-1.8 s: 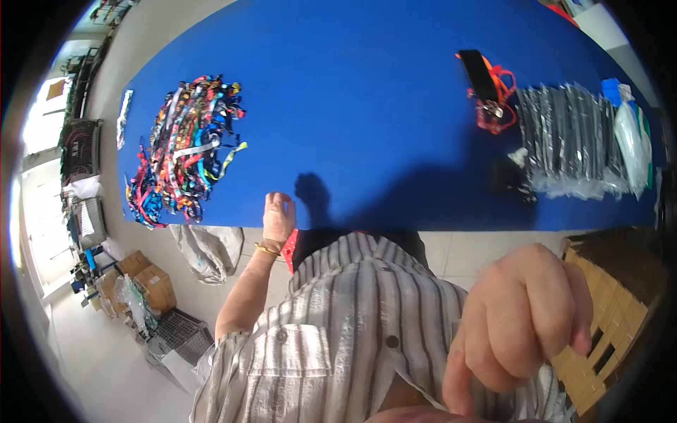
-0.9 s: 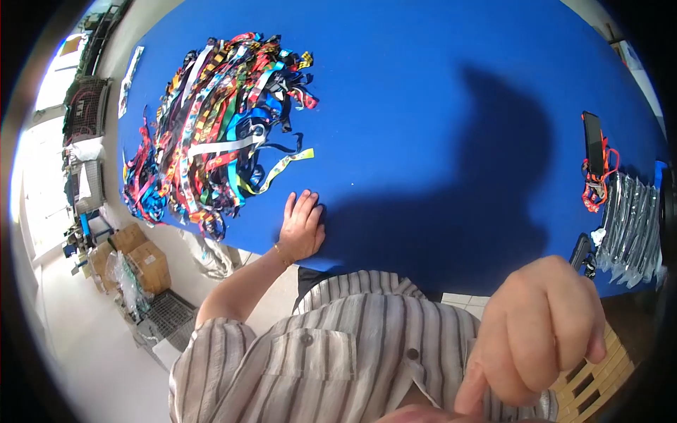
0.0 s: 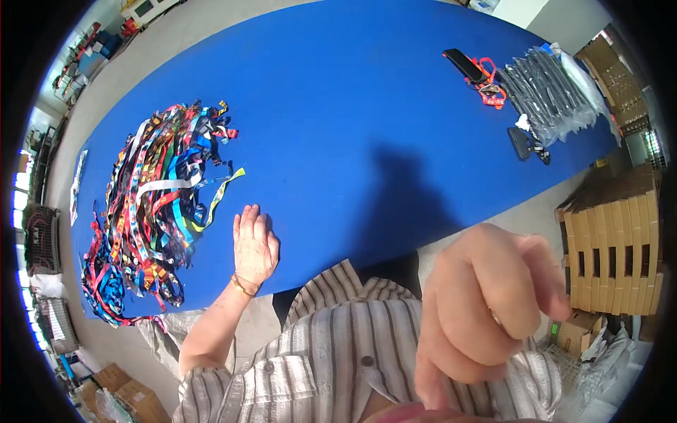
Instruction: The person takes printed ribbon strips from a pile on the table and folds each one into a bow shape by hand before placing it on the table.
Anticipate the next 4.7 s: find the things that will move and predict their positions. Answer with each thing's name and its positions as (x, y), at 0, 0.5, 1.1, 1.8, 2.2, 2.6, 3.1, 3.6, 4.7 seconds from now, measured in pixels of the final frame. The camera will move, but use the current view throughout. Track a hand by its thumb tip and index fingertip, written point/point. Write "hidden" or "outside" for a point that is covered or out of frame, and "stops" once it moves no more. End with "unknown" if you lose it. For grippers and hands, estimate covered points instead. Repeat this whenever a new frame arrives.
white and blue cartoon-printed ribbon: (169, 184) (169, 184) (169, 184) (204, 197) (265, 177) (354, 136) (351, 136) (351, 149) (320, 186)
dark red and yellow striped ribbon: hidden hidden (160, 176) (160, 176) (160, 176) (175, 173) (181, 212) (175, 190) (184, 220)
left hand: (271, 234)/(265, 213) (270, 237)/(262, 219) (270, 239)/(260, 219) (230, 223)/(214, 209) (224, 202)/(221, 199) (206, 196)/(201, 192) (180, 210)/(176, 207) (197, 216)/(186, 215) (295, 173)/(303, 178)
right hand: (567, 303)/(535, 331) outside (163, 210)/(168, 195) (220, 191)/(225, 195) (300, 164)/(301, 159) (375, 140)/(382, 141) (319, 149)/(303, 142) (302, 142)/(309, 149) (304, 171)/(289, 164)

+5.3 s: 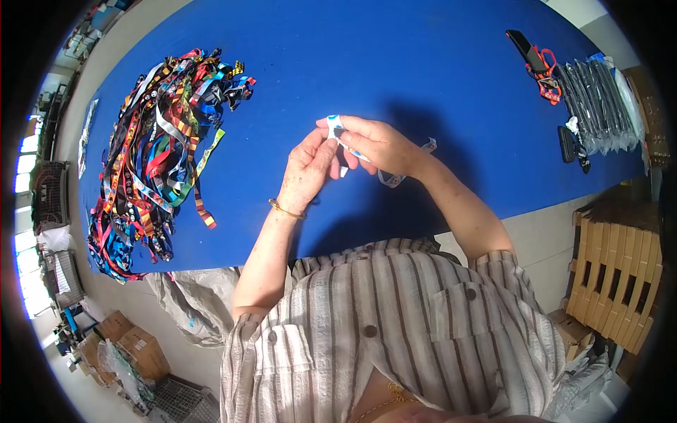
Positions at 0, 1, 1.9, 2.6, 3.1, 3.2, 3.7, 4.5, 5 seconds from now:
white and blue cartoon-printed ribbon: (358, 154) (361, 154) (331, 143) (328, 134) (336, 139) (337, 139) (334, 141) (335, 148) (336, 152)
left hand: (334, 139)/(349, 142) (349, 151)/(356, 162) (294, 128)/(306, 129) (311, 124)/(329, 137) (324, 130)/(343, 140) (326, 131)/(344, 142) (321, 128)/(337, 128) (322, 141)/(337, 141) (311, 141)/(329, 137)
right hand: (345, 136)/(328, 135) (346, 132)/(332, 133) (352, 158)/(341, 139) (343, 120)/(333, 127) (346, 124)/(332, 125) (344, 125)/(328, 121) (345, 133)/(330, 129) (353, 122)/(346, 125) (359, 121)/(352, 122)

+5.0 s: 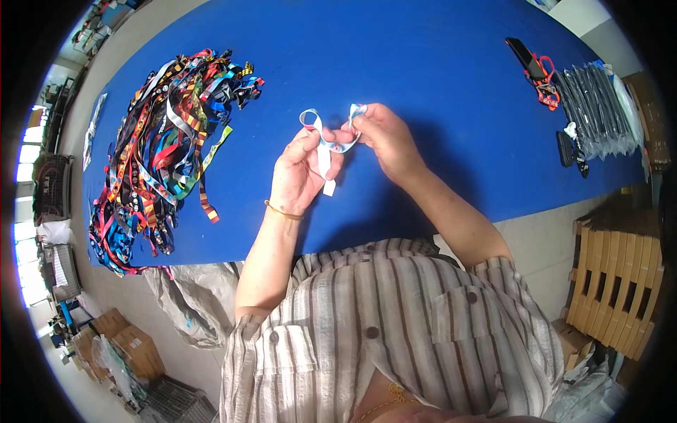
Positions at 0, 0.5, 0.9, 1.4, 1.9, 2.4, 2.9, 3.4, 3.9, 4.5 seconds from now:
white and blue cartoon-printed ribbon: (335, 146) (331, 142) (335, 136) (341, 144) (349, 152) (340, 150) (340, 149) (345, 146) (354, 156) (351, 137)
left hand: (312, 133)/(330, 131) (304, 130)/(321, 127) (319, 122)/(325, 125) (339, 138)/(337, 135) (350, 141)/(343, 143) (332, 137)/(327, 141) (342, 154)/(325, 153) (340, 147)/(329, 150) (343, 159)/(344, 157) (322, 143)/(333, 131)
right hand: (359, 117)/(352, 119) (363, 118)/(359, 117) (352, 122)/(351, 120) (346, 132)/(341, 132) (350, 128)/(350, 142) (354, 148)/(352, 144) (353, 156)/(345, 136) (352, 150)/(350, 142) (352, 140)/(349, 149) (366, 121)/(368, 119)

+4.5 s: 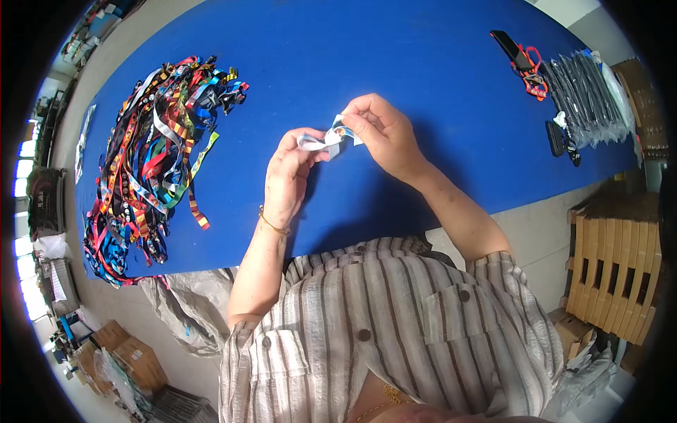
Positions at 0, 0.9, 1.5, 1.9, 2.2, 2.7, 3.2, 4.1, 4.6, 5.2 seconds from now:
white and blue cartoon-printed ribbon: (333, 136) (331, 155) (332, 157) (330, 152) (332, 152) (329, 145) (329, 151) (344, 177) (335, 156) (341, 163)
left hand: (305, 144)/(316, 132) (329, 153)/(332, 148) (333, 157)/(332, 153) (316, 148)/(315, 136) (320, 145)/(320, 131) (310, 139)/(319, 137) (329, 151)/(330, 141) (342, 177)/(352, 144) (307, 143)/(332, 134) (338, 160)/(349, 158)
right hand: (347, 119)/(350, 118) (339, 142)/(337, 144) (349, 132)/(349, 128) (344, 161)/(347, 162) (341, 143)/(340, 145) (340, 135)/(340, 138) (336, 140)/(337, 149) (344, 169)/(327, 165) (349, 145)/(349, 145) (329, 146)/(333, 147)

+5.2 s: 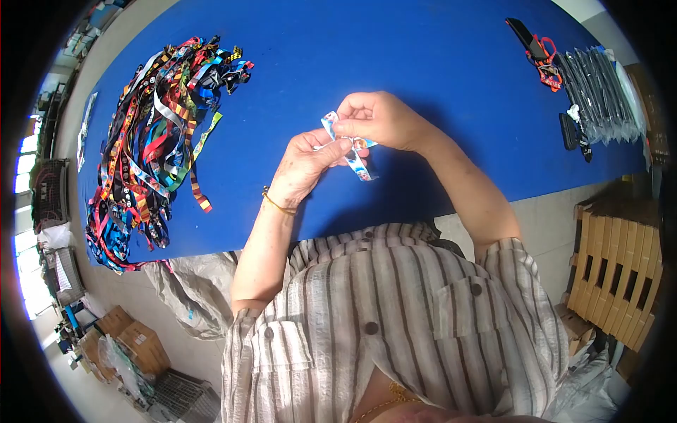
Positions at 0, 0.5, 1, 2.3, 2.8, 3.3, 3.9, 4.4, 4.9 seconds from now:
white and blue cartoon-printed ribbon: (350, 143) (340, 128) (348, 128) (343, 135) (341, 141) (339, 143) (339, 141) (345, 131) (353, 135)
left hand: (346, 140)/(358, 138) (331, 125)/(344, 123) (324, 129)/(336, 128) (320, 129)/(336, 132) (309, 132)/(327, 137) (324, 127)/(322, 136) (323, 122)/(325, 162) (319, 114)/(339, 146) (333, 125)/(349, 138)
right hand: (337, 125)/(342, 126) (361, 130)/(351, 114) (365, 109)/(354, 109) (355, 117)/(344, 124) (346, 127)/(336, 132) (344, 123)/(339, 126) (340, 126)/(337, 126) (358, 107)/(349, 131) (369, 106)/(354, 132)

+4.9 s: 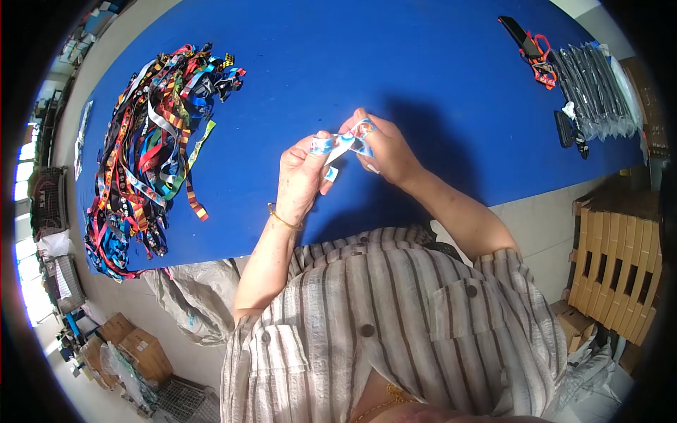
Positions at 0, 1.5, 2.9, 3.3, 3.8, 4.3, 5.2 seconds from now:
white and blue cartoon-printed ribbon: (344, 142) (350, 140) (388, 56) (393, 52) (389, 56) stops
left hand: (324, 133)/(340, 145) (351, 141)/(354, 147) (359, 65)/(355, 60) (393, 74)/(396, 51) (368, 103)/(366, 76) (343, 119)/(346, 98) (214, 147)/(207, 146)
right hand: (359, 112)/(345, 138) (362, 120)/(352, 134) (401, 45)/(409, 51) (417, 53)/(410, 48) unknown

